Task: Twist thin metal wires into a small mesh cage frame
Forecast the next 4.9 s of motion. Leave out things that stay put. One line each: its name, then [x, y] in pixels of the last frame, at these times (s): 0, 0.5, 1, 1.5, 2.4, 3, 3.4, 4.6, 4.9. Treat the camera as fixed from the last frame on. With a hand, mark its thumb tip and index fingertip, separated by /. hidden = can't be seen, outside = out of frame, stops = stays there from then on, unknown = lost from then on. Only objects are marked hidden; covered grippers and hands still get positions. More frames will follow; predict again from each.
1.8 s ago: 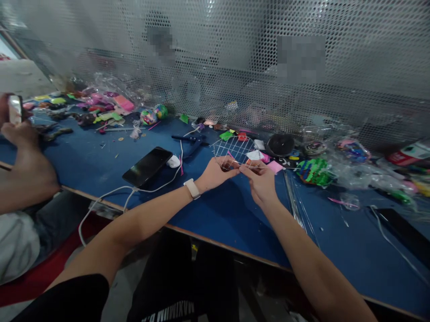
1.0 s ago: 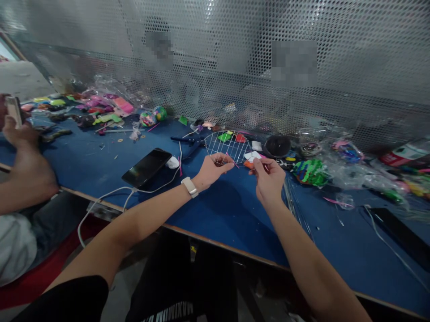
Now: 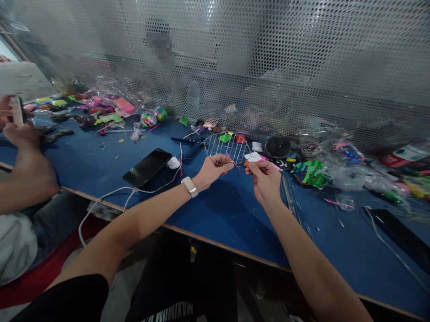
right hand: [248, 162]/[254, 166] [247, 162]/[251, 164] [237, 165]/[243, 166] [237, 167]/[246, 168] [234, 167]/[240, 167] [246, 161]/[250, 163] [247, 163]/[253, 163] [245, 162]/[249, 163] [235, 166]/[239, 167]

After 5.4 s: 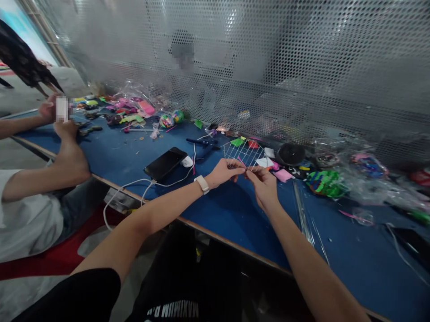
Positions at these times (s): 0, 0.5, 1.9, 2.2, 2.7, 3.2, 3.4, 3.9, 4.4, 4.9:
right hand: [245, 170]/[248, 170] [246, 171]/[250, 173] [249, 170]/[256, 170] [249, 169]/[256, 169] [247, 170]/[256, 172] [252, 167]/[258, 166] [268, 162]/[269, 166] [267, 164]/[269, 168] [260, 168]/[260, 170] [263, 165]/[265, 168]

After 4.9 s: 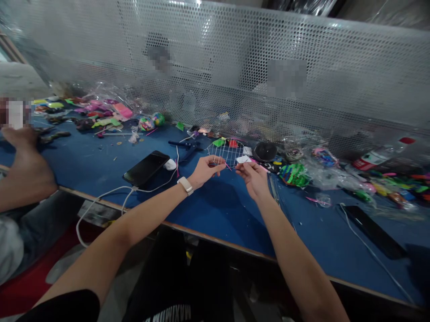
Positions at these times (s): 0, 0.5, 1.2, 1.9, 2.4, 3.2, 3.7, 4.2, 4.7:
thin metal wire mesh frame: [226, 154] [228, 156] [229, 157] [232, 158] [235, 157] [238, 156] [239, 155] [234, 157] [233, 157]
left hand: [228, 166]/[224, 164] [229, 168]/[224, 168] [232, 169]/[226, 171] [230, 169]/[228, 169] [230, 169]/[231, 169] [232, 166]/[228, 167] [231, 167]/[225, 168] stops
right hand: [242, 162]/[244, 165] [231, 167]/[235, 168] [228, 170]/[236, 168] [230, 169]/[236, 168] [231, 168]/[237, 166] [233, 166]/[241, 161] [232, 167]/[239, 161] [229, 167]/[235, 162] [228, 168]/[234, 163]

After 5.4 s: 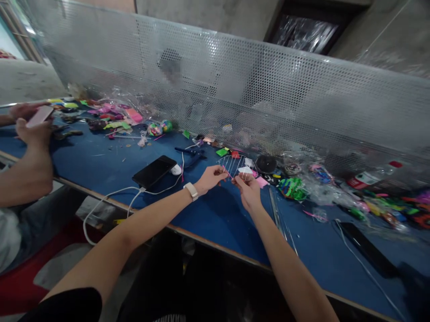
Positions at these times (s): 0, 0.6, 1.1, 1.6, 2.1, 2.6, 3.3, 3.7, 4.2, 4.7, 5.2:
left hand: [231, 175]/[226, 176] [230, 175]/[221, 169] [230, 176]/[222, 165] [230, 177]/[223, 164] [232, 177]/[225, 166] [236, 181]/[231, 179] stops
right hand: [234, 176]/[240, 176] [232, 176]/[239, 175] [229, 177]/[236, 175] [228, 179]/[235, 176] [231, 179]/[237, 175] [235, 177]/[238, 173] [236, 176]/[238, 175] [236, 177]/[237, 176] [235, 177]/[238, 174] [232, 178]/[238, 174] [248, 171]/[250, 170]

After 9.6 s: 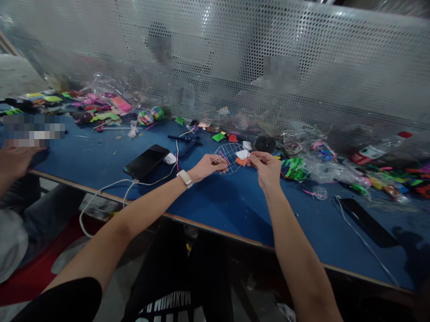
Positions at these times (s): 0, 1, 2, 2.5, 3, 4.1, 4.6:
thin metal wire mesh frame: [230, 158] [229, 147] stops
left hand: [231, 166]/[227, 169] [230, 155]/[224, 161] [230, 158]/[225, 163] stops
right hand: [248, 155]/[251, 154] [222, 165]/[228, 163] [223, 164]/[227, 164] [223, 163]/[227, 163] [223, 165]/[229, 164] [229, 160]/[235, 161] [230, 160]/[236, 161]

